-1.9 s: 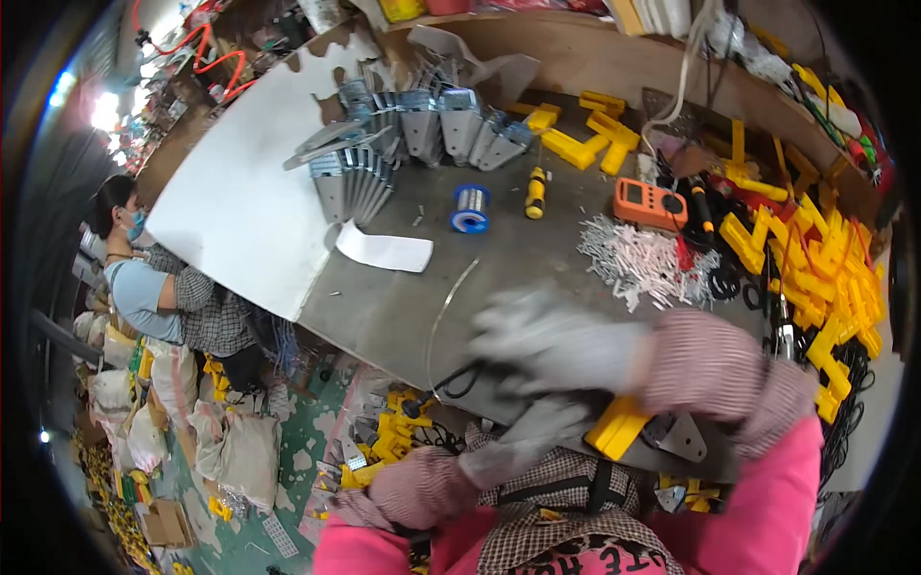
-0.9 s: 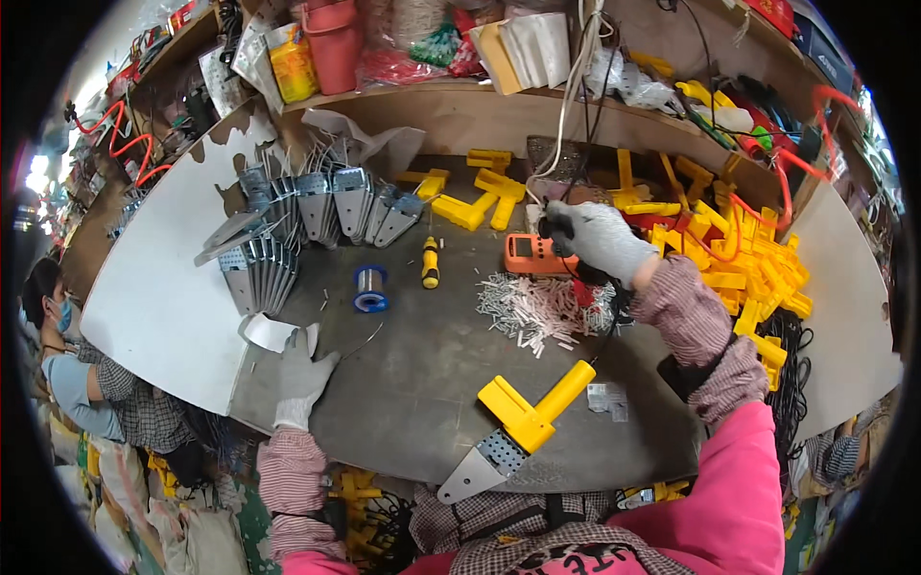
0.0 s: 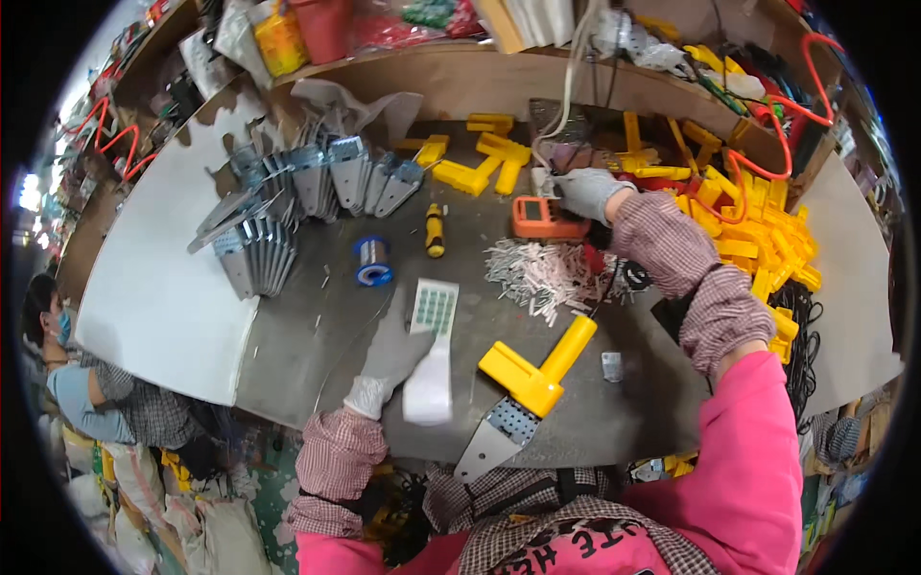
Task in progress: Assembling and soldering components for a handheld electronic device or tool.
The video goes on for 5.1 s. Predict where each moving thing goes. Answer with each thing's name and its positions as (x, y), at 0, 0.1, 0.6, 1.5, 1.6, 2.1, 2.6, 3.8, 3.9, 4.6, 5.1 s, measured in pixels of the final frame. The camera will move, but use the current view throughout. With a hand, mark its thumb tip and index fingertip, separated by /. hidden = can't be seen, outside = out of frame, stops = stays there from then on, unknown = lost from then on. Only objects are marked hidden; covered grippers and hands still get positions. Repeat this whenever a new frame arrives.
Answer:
assembled yellow heating tool with metal plate: (524, 391) (524, 391) (524, 391) (524, 391) (524, 391) (524, 391) (524, 391) (524, 391) (524, 391) (534, 387) (526, 341)
black power cord of assembled tool: (604, 259) (606, 260) (613, 266) (613, 266) (613, 266) (613, 266) (613, 266) (613, 266) (613, 266) (623, 281) hidden
white sheet of green stickers: (430, 349) (433, 320) (432, 297) (427, 291) (435, 287) (445, 287) (449, 275) (408, 298) stops
left hand: (430, 335)/(397, 280) (429, 314)/(398, 267) (437, 299)/(396, 245) (407, 286)/(400, 244) (419, 286)/(416, 245) (443, 296)/(448, 280) (450, 281)/(454, 266) (465, 369)/(447, 328) (490, 419)/(479, 374) (535, 454)/(544, 412) (555, 362)/(550, 351)
right hand: (559, 207)/(561, 198) (535, 224)/(537, 200) (461, 303)/(457, 280) (497, 287)/(494, 276) (497, 286)/(491, 279) (497, 250)/(483, 241) (478, 279)/(473, 258) (524, 334)/(517, 329) (529, 342)/(519, 337) (557, 218)/(548, 208) (600, 164)/(601, 147)

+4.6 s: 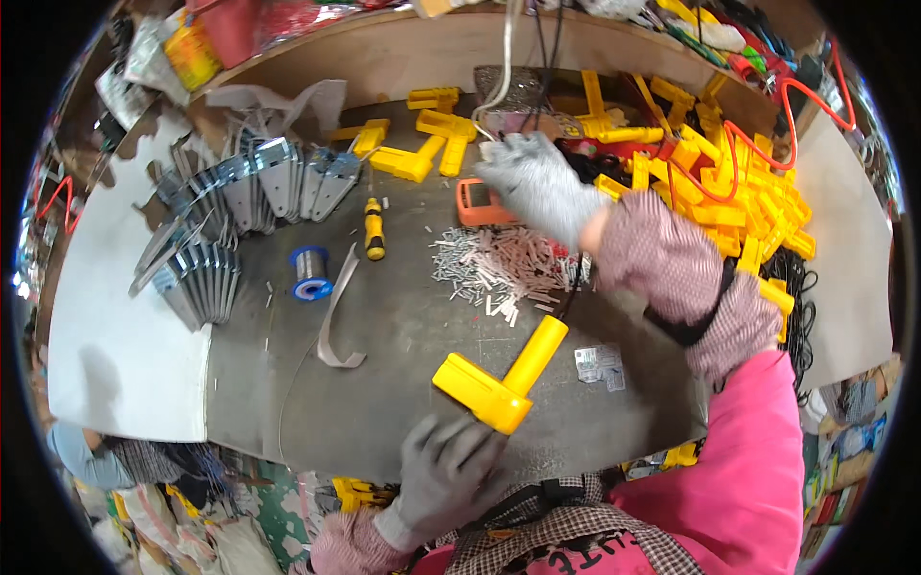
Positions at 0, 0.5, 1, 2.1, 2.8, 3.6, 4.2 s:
assembled yellow heating tool with metal plate: (489, 398) (479, 341) (347, 564) hidden hidden hidden hidden
black spacer ring: hidden hidden hidden hidden hidden (600, 250) (449, 413)
left hand: (500, 471)/(501, 430) (509, 369)/(502, 359) (347, 547)/(336, 547) outside (226, 163)/(226, 163) (522, 438)/(514, 370) (469, 438)/(448, 378)
right hand: (495, 202)/(484, 192) (540, 132)/(540, 112) (487, 489)/(471, 481) (511, 405)/(506, 393) outside (590, 270)/(587, 259) (493, 411)/(482, 394)

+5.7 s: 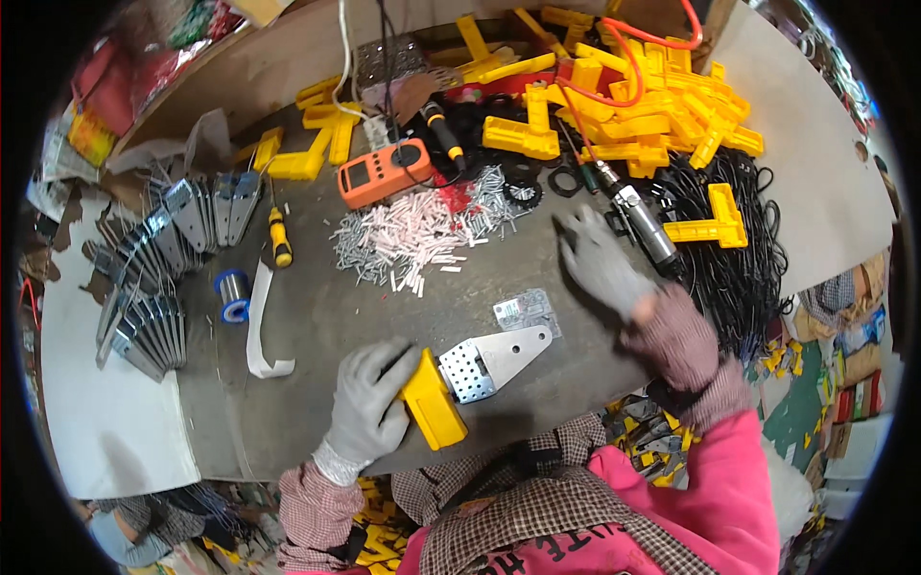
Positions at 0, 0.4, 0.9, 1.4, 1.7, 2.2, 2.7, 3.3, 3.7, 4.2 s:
silver pneumatic screwdriver: (643, 226) (643, 226) (643, 226) (643, 226) (643, 226) (643, 226) (643, 226) (643, 226) (638, 214) (557, 293)
yellow plastic handle half-shell: (427, 398) (416, 401) (415, 412) (434, 418) (440, 416) (433, 407) (438, 413) (442, 417) (438, 415) (446, 417)
left hand: (407, 401)/(419, 349) (455, 444)/(445, 363) (436, 454)/(452, 384) (455, 459)/(463, 382) (461, 458)/(464, 381) (462, 449)/(465, 379) (460, 448)/(452, 365) (474, 451)/(470, 374) (467, 453)/(469, 383) (473, 454)/(474, 384)
right hand: (557, 245)/(557, 220) (507, 222)/(511, 208) (496, 356)/(490, 343) (473, 373)/(458, 362) (471, 378)/(447, 350) (488, 342)/(463, 312) (507, 331)/(505, 320) (491, 416)/(469, 392) (646, 242)/(653, 192) (587, 260)/(571, 241)

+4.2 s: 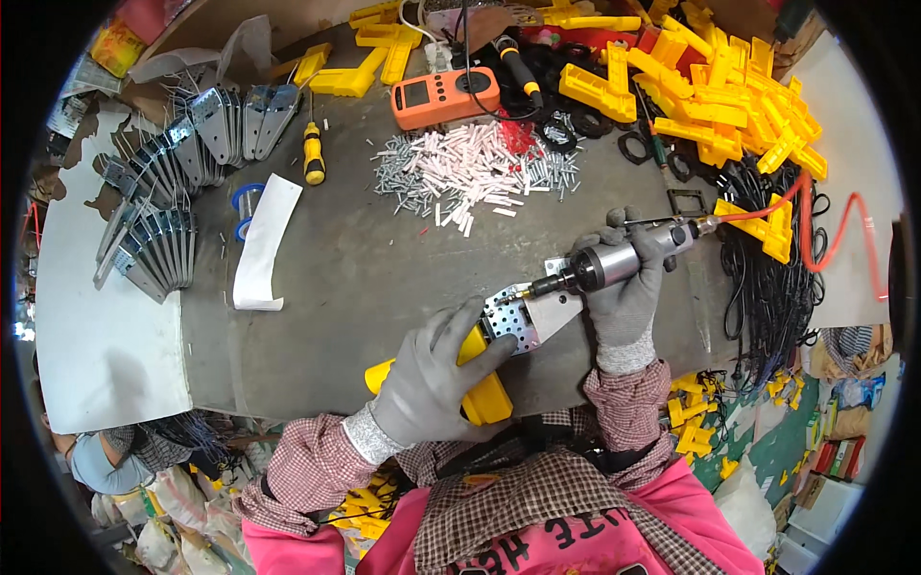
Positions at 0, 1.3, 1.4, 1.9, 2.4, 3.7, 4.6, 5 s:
silver pneumatic screwdriver: (612, 263) (614, 281) (619, 291) (621, 295) (711, 227) (702, 223) stops
perforated metal heating plate: (530, 315) (530, 315) (530, 315) (530, 315) (478, 303) (442, 320) (454, 328) (451, 337)
yellow plastic handle half-shell: (463, 374) (460, 382) (458, 381) (461, 382) (559, 322) (509, 324) (519, 323) (519, 337)
bundled black power cord with plug: hidden hidden hidden hidden hidden hidden (822, 203) (687, 233)
left hand: (488, 420)/(506, 345) (490, 420)/(495, 336) (491, 420)/(489, 327) (494, 418)/(492, 325) (472, 276)/(449, 287) (459, 226)/(455, 217) (445, 290)/(455, 283) (433, 307)/(444, 299)
right hand: (649, 234)/(635, 211) (640, 250)/(630, 227) (648, 259)/(637, 235) (641, 265)/(630, 240) (683, 292)/(687, 242) (747, 270)/(745, 261) (844, 202)/(841, 194) (704, 170)/(694, 150)

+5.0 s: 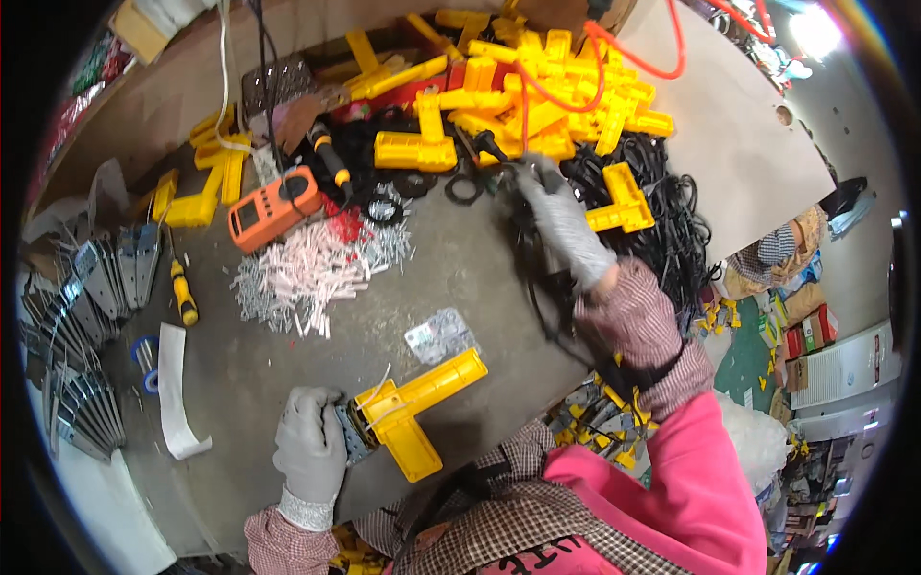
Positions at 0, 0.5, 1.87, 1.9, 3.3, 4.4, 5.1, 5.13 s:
perforated metal heating plate: (350, 431) (340, 451) stops
yellow plastic handle half-shell: (410, 408) (400, 419) stops
black spacer ring: (363, 423) (351, 441) stops
bundled black power cord with plug: (530, 252) (485, 229) (473, 223) (474, 224) (457, 220) (473, 226) stops
small white insulating sleeve: hidden hidden (340, 326) (344, 327) hidden (388, 384) stops
left hand: (323, 411)/(328, 401) (312, 428)/(316, 418) (335, 334)/(335, 317) (341, 334)/(340, 320) (348, 366)/(347, 349) (351, 365)/(364, 345) (358, 364)/(356, 350) (358, 364)/(355, 351)
right hand: (526, 188)/(513, 172) (567, 340)/(547, 337) (383, 306)/(379, 305) (380, 313)/(376, 311) (382, 359)/(366, 341) (395, 364)/(380, 352) stops

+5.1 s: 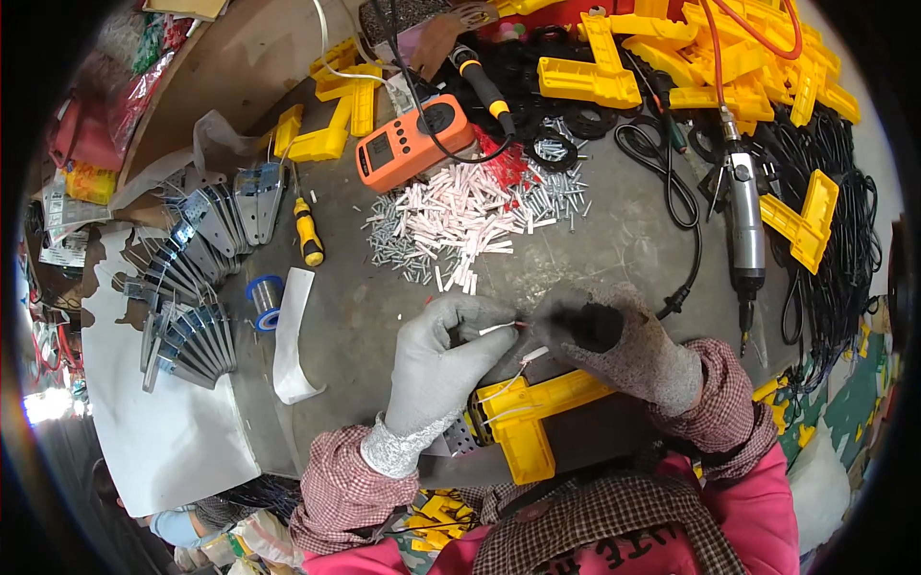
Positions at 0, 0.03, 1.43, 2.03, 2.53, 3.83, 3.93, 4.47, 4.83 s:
small white insulating sleeve: (534, 355) (534, 354) (534, 335) (539, 309) (548, 280) hidden hidden hidden hidden
small white insulating sleeve: (495, 329) (495, 330) hidden hidden (564, 280) hidden hidden hidden hidden
thin red sleeved wire: hidden hidden hidden hidden hidden (537, 309) (535, 311) (527, 318) (520, 336)
left hand: (507, 335)/(507, 318) (506, 335)/(506, 318) (518, 335)/(516, 320) (459, 295)/(454, 274) (492, 253)/(495, 247) (501, 380)/(535, 364) (489, 372)/(523, 355) (494, 333)/(503, 308) (500, 389)/(528, 378)
right hand: (551, 347)/(532, 327) (552, 345)/(533, 325) (562, 337)/(538, 304) (558, 317)/(548, 310) (563, 297)/(563, 306) (550, 295)/(545, 300) (549, 290)/(547, 291) (585, 241)/(564, 263) (534, 330)/(540, 330)

